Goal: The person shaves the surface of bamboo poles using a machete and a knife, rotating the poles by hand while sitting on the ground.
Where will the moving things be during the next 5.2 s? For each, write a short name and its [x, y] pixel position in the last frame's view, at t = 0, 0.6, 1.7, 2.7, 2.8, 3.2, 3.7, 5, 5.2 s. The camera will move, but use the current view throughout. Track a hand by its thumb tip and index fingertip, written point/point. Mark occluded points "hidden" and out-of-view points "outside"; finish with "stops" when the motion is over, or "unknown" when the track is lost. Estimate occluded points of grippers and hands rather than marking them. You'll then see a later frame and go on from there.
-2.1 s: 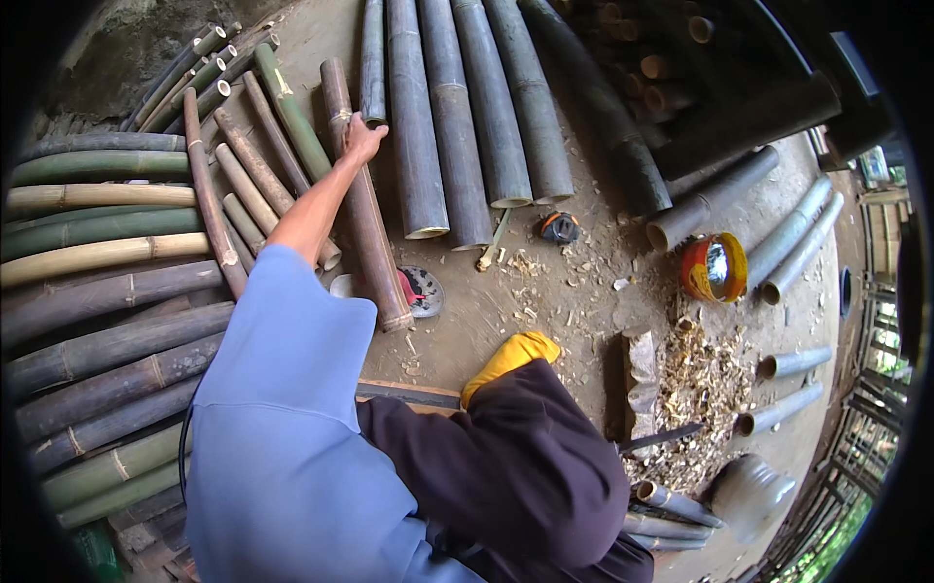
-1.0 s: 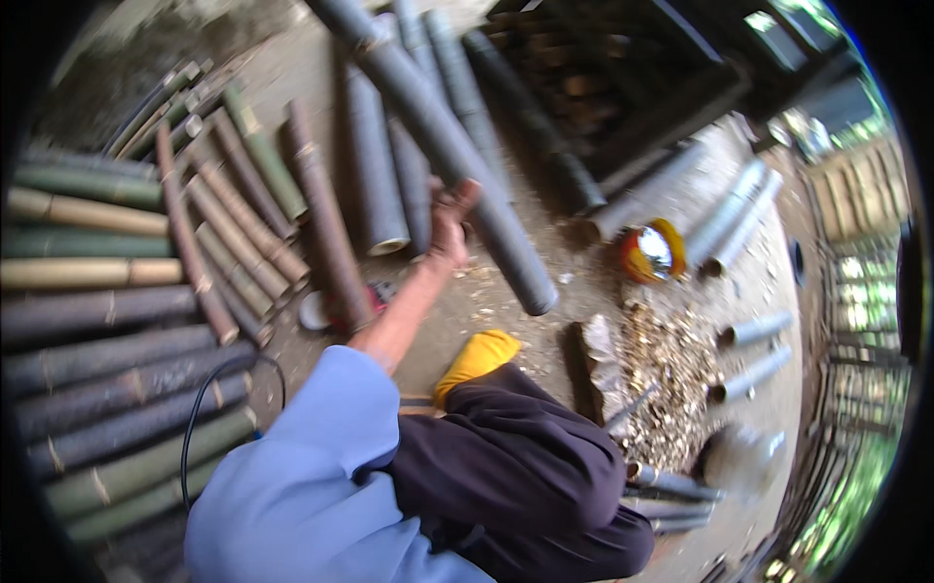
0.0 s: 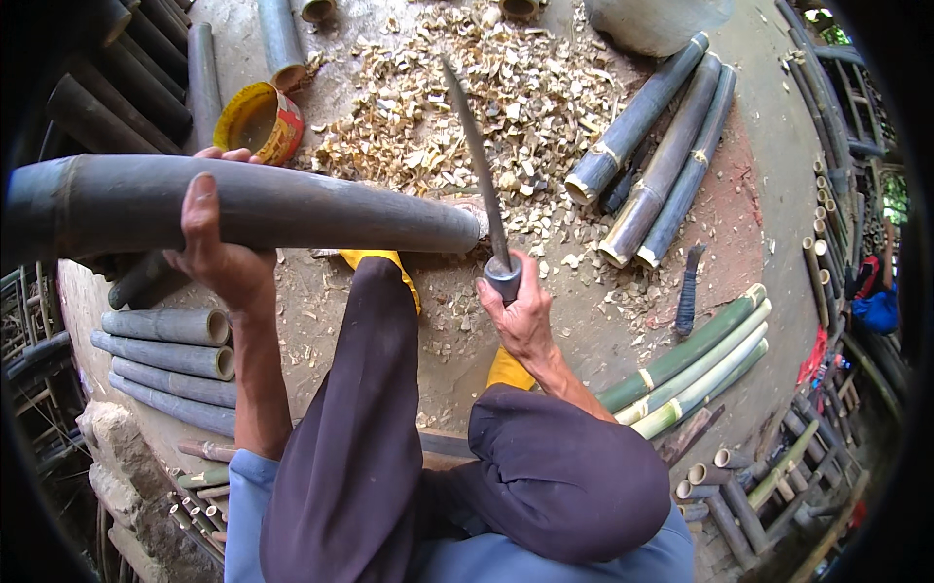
thick gray-green bamboo pole: [226, 201] [248, 163] [235, 207] [300, 218] [303, 226] [310, 216] [343, 186] [353, 178] [340, 190]
machete with gray handle: [483, 178] [515, 182] [465, 176] [521, 195] [546, 173] [522, 173] [538, 218] [515, 196] [577, 188]
left hand: [205, 183]/[216, 151] [259, 144]/[262, 104] [215, 261]/[195, 140] [256, 253]/[241, 149] [256, 262]/[239, 147] [252, 266]/[237, 131] [276, 265]/[278, 97] [322, 226]/[307, 83] [318, 233]/[286, 86]
right hand: [483, 282]/[509, 255] [484, 264]/[507, 244] [473, 259]/[495, 250] [518, 289]/[540, 269] [523, 286]/[550, 267] [518, 289]/[540, 272] [513, 283]/[532, 271] [515, 281]/[534, 272] [526, 283]/[547, 273]

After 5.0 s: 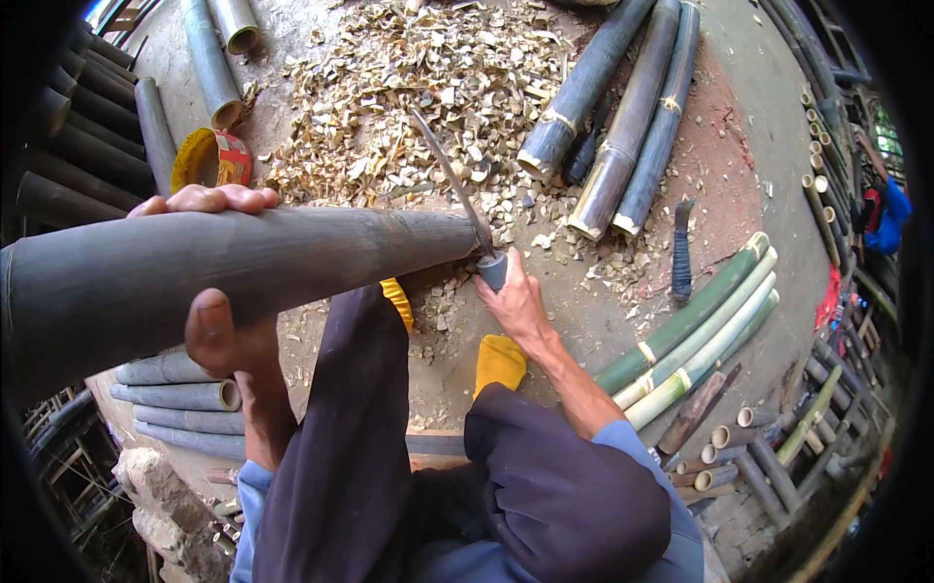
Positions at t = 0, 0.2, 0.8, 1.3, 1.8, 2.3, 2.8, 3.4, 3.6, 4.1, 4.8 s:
thick gray-green bamboo pole: [216, 268] [210, 283] [213, 288] [211, 248] [216, 246] [213, 259] [211, 263] [212, 257] [206, 273] [215, 273] [211, 262]
machete with gray handle: [458, 189] [516, 171] [458, 198] [461, 195] [461, 188] [472, 166] [485, 239] [455, 190] [465, 168] [504, 176] [452, 185]
left hand: [197, 326]/[157, 193] [195, 334]/[144, 203] [189, 375]/[137, 225] [156, 257]/[150, 189] [173, 257]/[158, 181] [165, 288]/[144, 187] [165, 320]/[139, 183] [153, 277]/[137, 194] [155, 300]/[134, 202] [170, 345]/[130, 202] [131, 293]/[121, 206]

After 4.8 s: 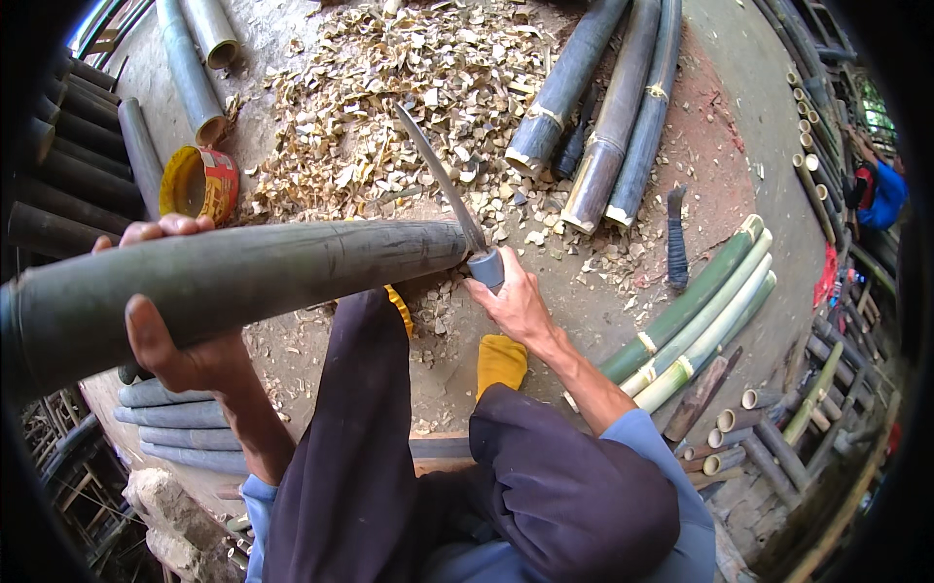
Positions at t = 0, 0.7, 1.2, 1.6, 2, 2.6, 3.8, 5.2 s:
thick gray-green bamboo pole: [207, 283] [211, 307] [209, 309] [201, 296] [213, 310] [201, 315] [197, 326] [206, 321]
machete with gray handle: [448, 187] [445, 190] [450, 190] [437, 198] [443, 187] [471, 150] [439, 184] [468, 239]
left hand: [128, 321]/[112, 231] [169, 396]/[112, 256] [176, 407]/[109, 257] [129, 349]/[108, 236] [152, 395]/[111, 259] [150, 410]/[98, 261] [155, 386]/[96, 273] [142, 408]/[95, 283]

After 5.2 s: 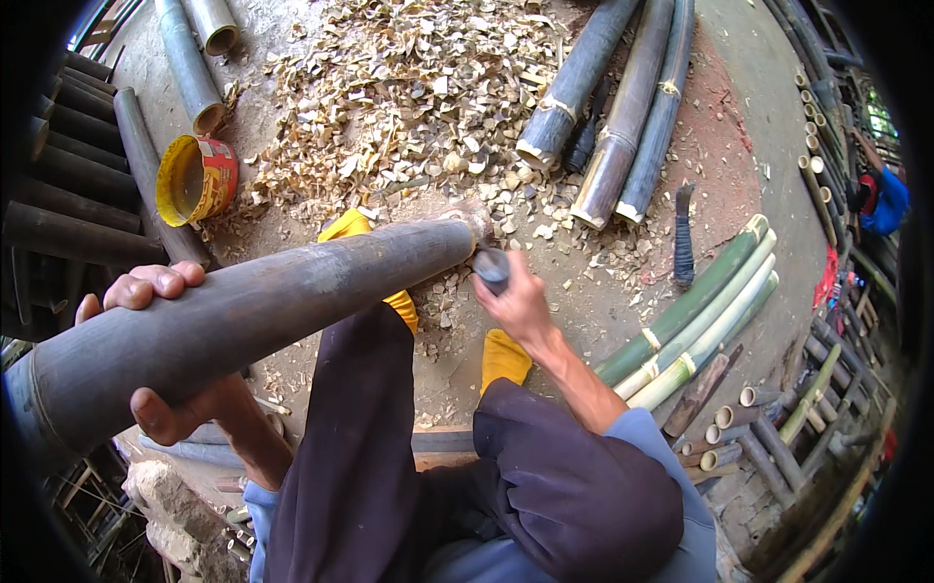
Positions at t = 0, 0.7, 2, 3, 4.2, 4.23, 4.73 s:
thick gray-green bamboo pole: [207, 325] [200, 337] [201, 308] [194, 298] [186, 311] stops
machete with gray handle: [479, 230] [494, 148] [469, 183] [483, 222] [454, 174] [452, 175] [473, 166]
left hand: [144, 421]/[88, 289] [185, 454]/[87, 293] [109, 343]/[130, 278] [106, 322]/[112, 269] [91, 379]/[99, 296] [89, 379]/[97, 297] [88, 349]/[95, 304]
right hand: [482, 276]/[502, 263] [490, 286]/[503, 269] [479, 275]/[497, 263] [476, 273]/[491, 263] [468, 269]/[485, 258] [467, 267]/[484, 257] [468, 296]/[484, 282]

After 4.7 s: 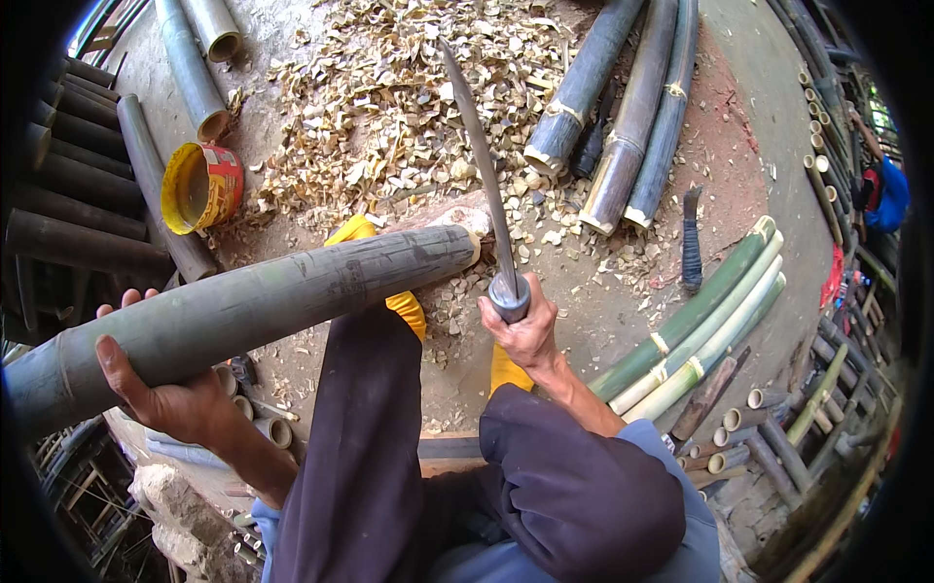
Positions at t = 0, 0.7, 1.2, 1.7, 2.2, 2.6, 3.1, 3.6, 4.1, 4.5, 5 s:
thick gray-green bamboo pole: [201, 322] [209, 325] [204, 317] [211, 326] [346, 305] [230, 190] [156, 251] [225, 237] [220, 238] [232, 244] [230, 233]
machete with gray handle: [486, 175] [489, 158] [489, 215] [473, 167] [502, 176] [511, 178] [488, 184] [455, 171] [480, 155] [490, 159] [456, 190]
left hand: [102, 352]/[109, 306] [105, 365]/[114, 327] [94, 379]/[95, 327] [134, 385]/[124, 365] [278, 377]/[276, 372] [221, 309]/[197, 290] [96, 256]/[120, 180] [199, 226]/[222, 173] [196, 240]/[202, 184] [214, 267]/[201, 179] [202, 258]/[207, 173]
right hand: [481, 303]/[496, 289] [486, 295]/[506, 275] [483, 271]/[499, 262] [486, 259]/[502, 243] [490, 288]/[505, 279] [495, 289]/[510, 278] [491, 289]/[508, 271] [486, 261]/[503, 247] [489, 270]/[507, 253] [495, 277]/[512, 264] [479, 272]/[495, 255]

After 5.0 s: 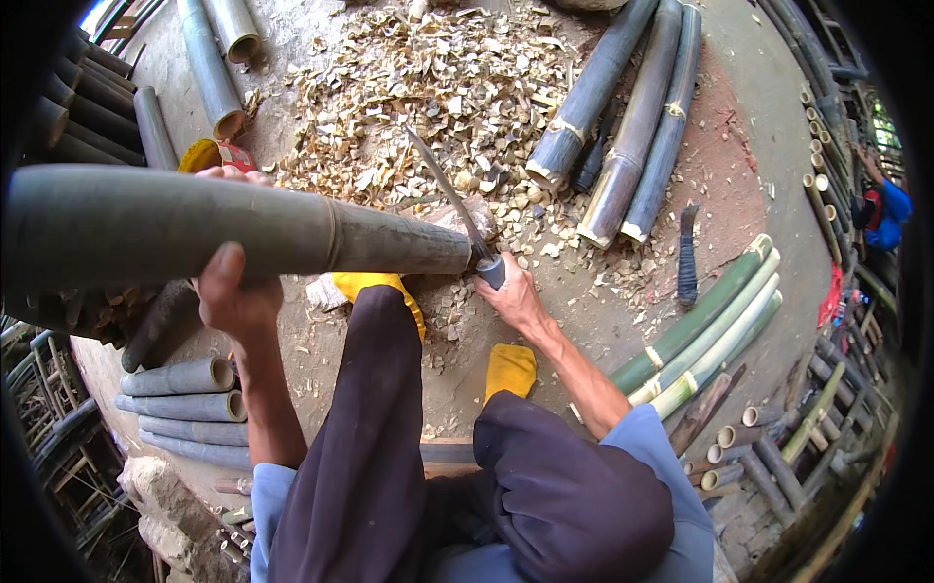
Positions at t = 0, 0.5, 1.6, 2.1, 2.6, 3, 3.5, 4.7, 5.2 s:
thick gray-green bamboo pole: [236, 227] [240, 240] [246, 226] [234, 249] [237, 255] [229, 232] [222, 242] [223, 266] [229, 271]
machete with gray handle: [455, 200] [467, 186] [465, 196] [472, 183] [483, 168] [477, 182] [451, 190] [448, 179] [477, 142]
left hand: [209, 249]/[217, 170] [207, 243]/[212, 185] [206, 246]/[215, 183] [195, 247]/[204, 188] [201, 279]/[187, 207] [177, 224]/[178, 193] [174, 220]/[176, 204] [170, 276]/[153, 224] [183, 292]/[151, 229]
right hand: [475, 281]/[492, 265] [481, 267]/[498, 258] [489, 274]/[502, 263] [490, 269]/[505, 264] [491, 271]/[507, 261] [491, 278]/[506, 258] [479, 286]/[497, 268] [472, 275]/[490, 258] [473, 271]/[491, 257]

